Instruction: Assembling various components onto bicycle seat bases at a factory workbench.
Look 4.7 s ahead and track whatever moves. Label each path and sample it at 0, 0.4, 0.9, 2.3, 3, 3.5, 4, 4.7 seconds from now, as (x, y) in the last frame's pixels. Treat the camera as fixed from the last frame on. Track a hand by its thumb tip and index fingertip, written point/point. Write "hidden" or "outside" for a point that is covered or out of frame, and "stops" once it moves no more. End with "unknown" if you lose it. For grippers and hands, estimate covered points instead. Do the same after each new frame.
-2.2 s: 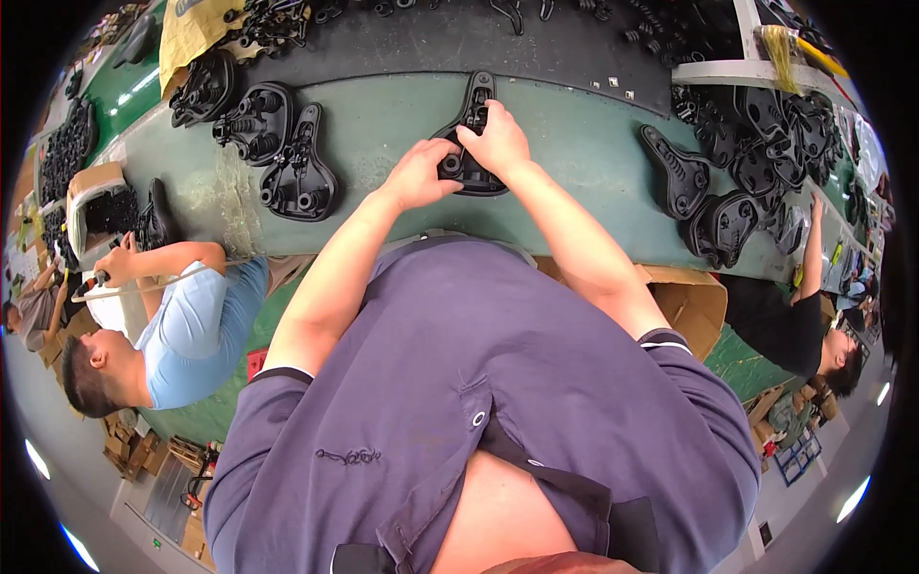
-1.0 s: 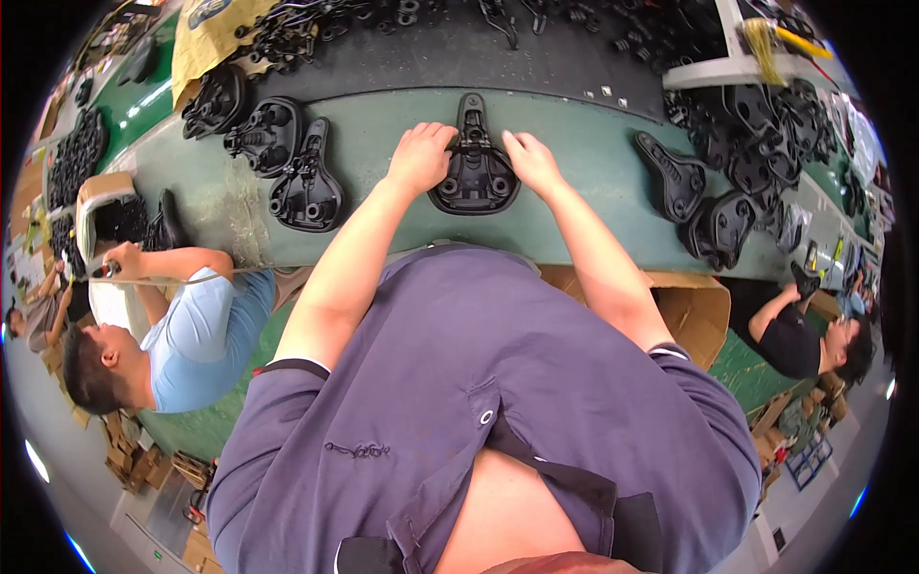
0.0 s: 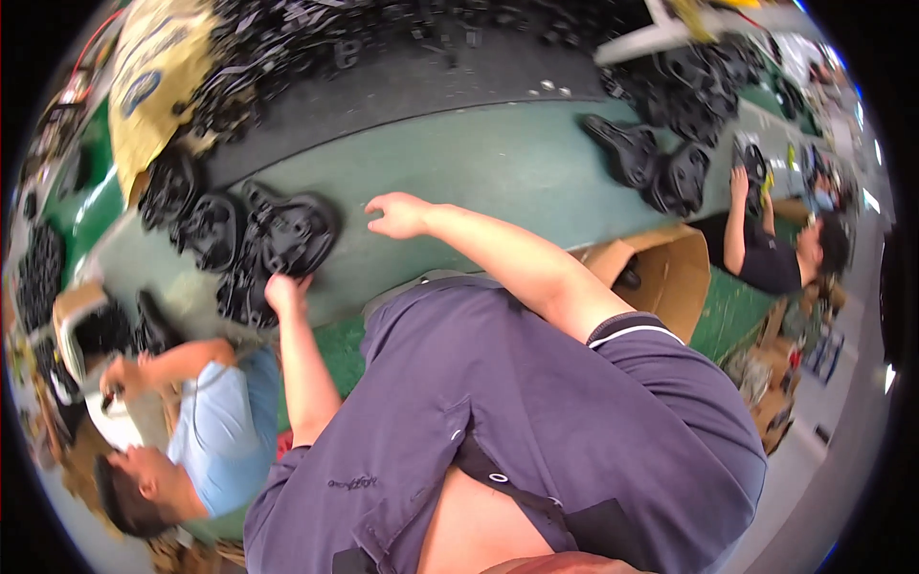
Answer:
black bicycle seat base: (684, 177) (684, 177) (681, 174) (405, 223) stops
left hand: (281, 272)/(285, 261) (279, 276)/(298, 274) (521, 177)/(503, 171) (363, 92)/(337, 103) (365, 91)/(339, 100) (372, 93)/(346, 101) (376, 95)/(347, 104) (379, 96)/(356, 107)
right hand: (374, 224)/(368, 208) (613, 177)/(619, 176) (671, 181)/(662, 182) (590, 35)/(587, 31) outside outside outside outside

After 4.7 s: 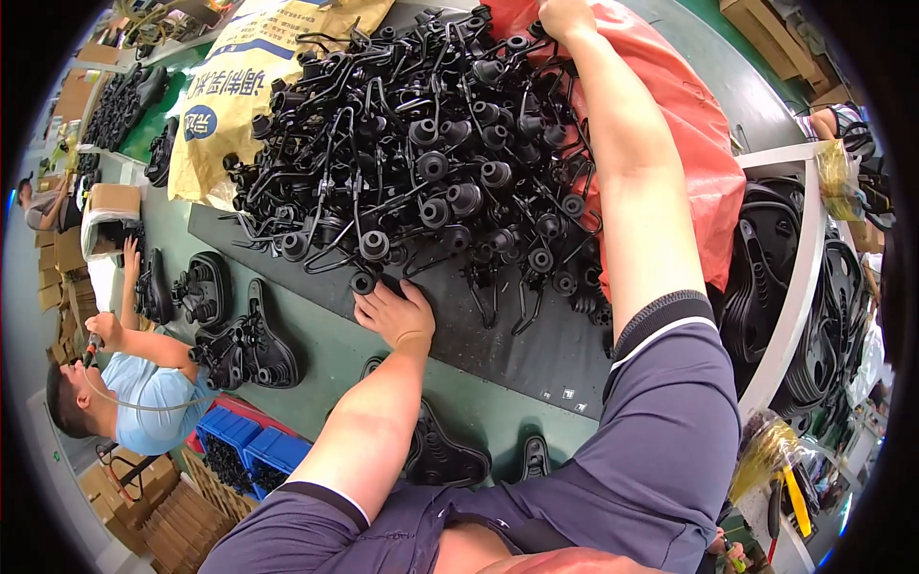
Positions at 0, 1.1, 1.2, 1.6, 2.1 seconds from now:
red woven sack: (675, 136) (692, 352) (691, 354) (681, 375) (666, 485)
left hand: (402, 282)/(374, 280) (403, 301)/(373, 279) (397, 322)/(373, 298) (718, 378)/(786, 265) (785, 370)/(762, 372)
right hand: (533, 4)/(545, 7) (680, 475)/(660, 499) (687, 468)/(667, 489) (595, 487)/(601, 502) (615, 485)/(648, 488)

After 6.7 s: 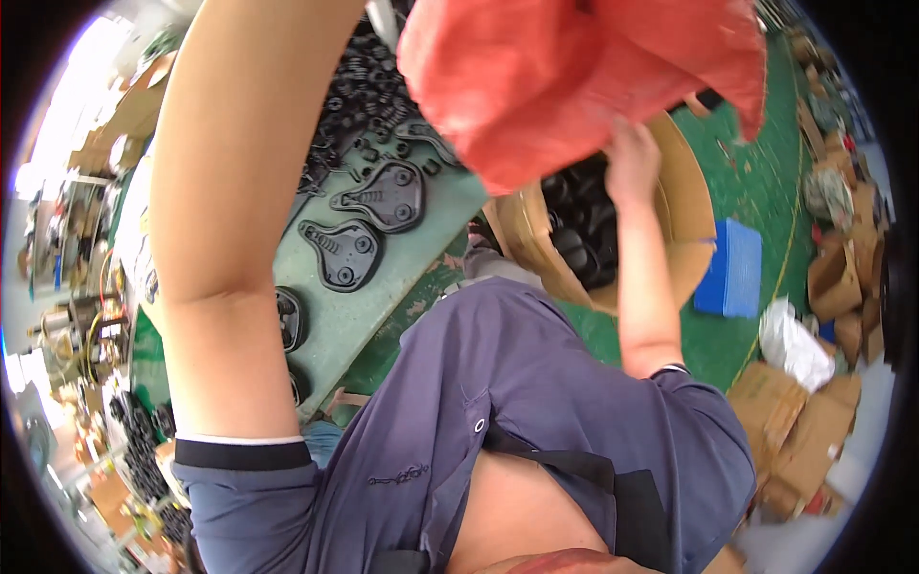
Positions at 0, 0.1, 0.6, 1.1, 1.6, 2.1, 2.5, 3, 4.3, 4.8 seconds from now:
red woven sack: (574, 72) (660, 134) (702, 359) (655, 329) hidden hidden hidden hidden hidden hidden
short black spring: hidden hidden hidden hidden hidden hidden (378, 159) (340, 267) (338, 278) (338, 278)
right hand: (622, 124)/(618, 116) (698, 209)/(696, 202) (687, 398)/(684, 404) (631, 257)/(639, 257) (445, 177)/(428, 166) (422, 156)/(418, 141) (380, 170)/(384, 154) (349, 230)/(355, 235) (283, 240)/(264, 234) (275, 238)/(267, 236)

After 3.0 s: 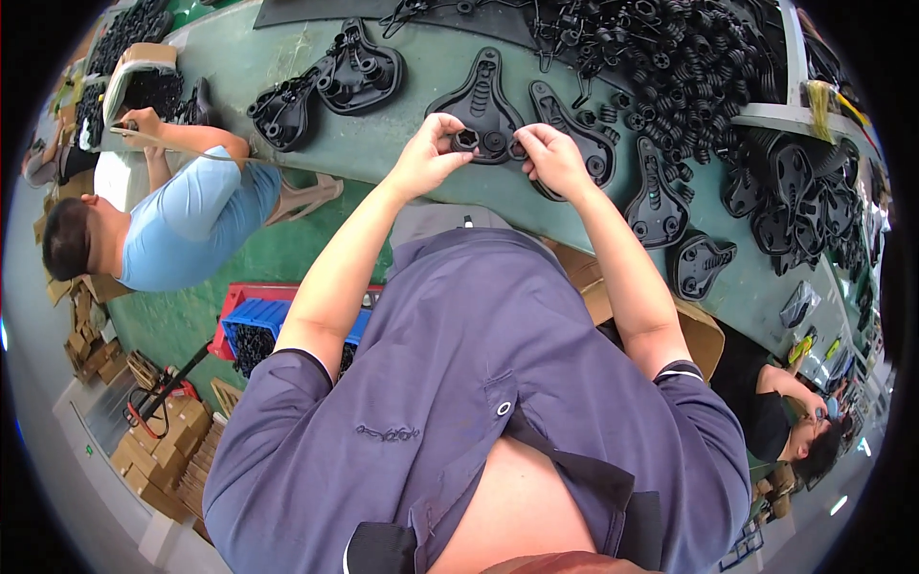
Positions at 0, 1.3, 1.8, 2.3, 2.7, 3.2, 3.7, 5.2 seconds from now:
short black spring: (518, 148) (497, 142) stops
black wire seat rail with clamp: hidden (424, 11) (423, 16) (477, 34) (559, 98) (585, 128) (601, 136) (543, 103)
black metal brace with ring ends: hidden hidden hidden hidden hidden (326, 33) (322, 27) (401, 130)
left hand: (467, 154)/(466, 126) outside outside outside outside outside (316, 18)/(310, 12) (381, 150)/(380, 131)
right hand: (515, 135)/(510, 139) (460, 41)/(456, 14) (455, 26)/(453, 15) (492, 60)/(503, 64) (563, 122)/(570, 132) (586, 157)/(590, 166) (600, 174)/(604, 185) (544, 84)/(540, 97)

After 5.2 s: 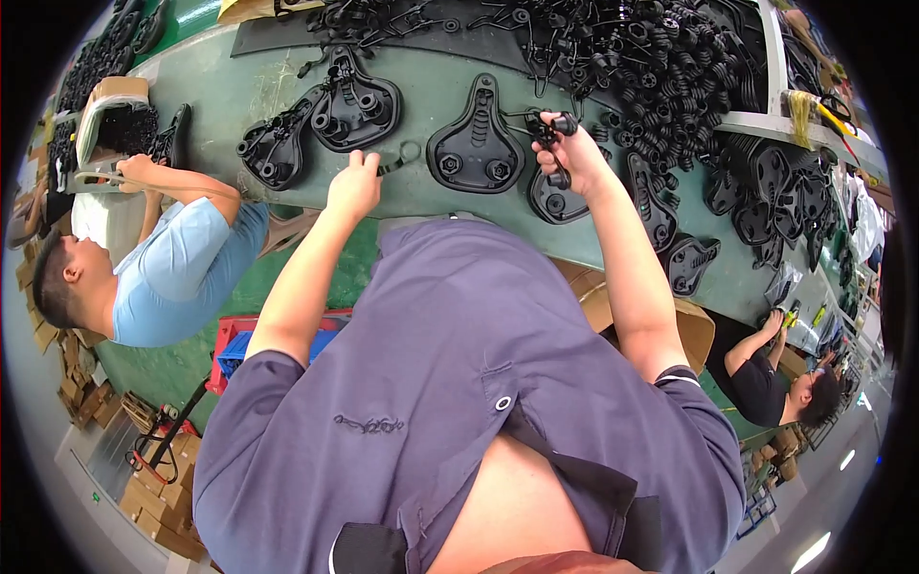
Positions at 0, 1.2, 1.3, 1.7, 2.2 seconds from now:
black bicycle seat base: (477, 145) (480, 133) (479, 130) (471, 145) (354, 147)
short black spring: (451, 166) hidden hidden (446, 161) (328, 170)
short black spring: (498, 171) hidden hidden (498, 161) (373, 159)
black wire seat rail with clamp: (546, 133) (481, 123) (480, 119) (472, 128) (350, 133)
black metal brace with ring ends: (395, 159) hidden hidden (462, 119) (340, 127)
left hand: (378, 182)/(375, 162) (470, 123)/(451, 115) (469, 118)/(453, 113) (443, 148)/(433, 133) (321, 158)/(314, 149)
right hand: (544, 113)/(539, 125) (467, 139)/(493, 108) (468, 132)/(494, 104) (542, 142)/(555, 127) (578, 174)/(596, 155)

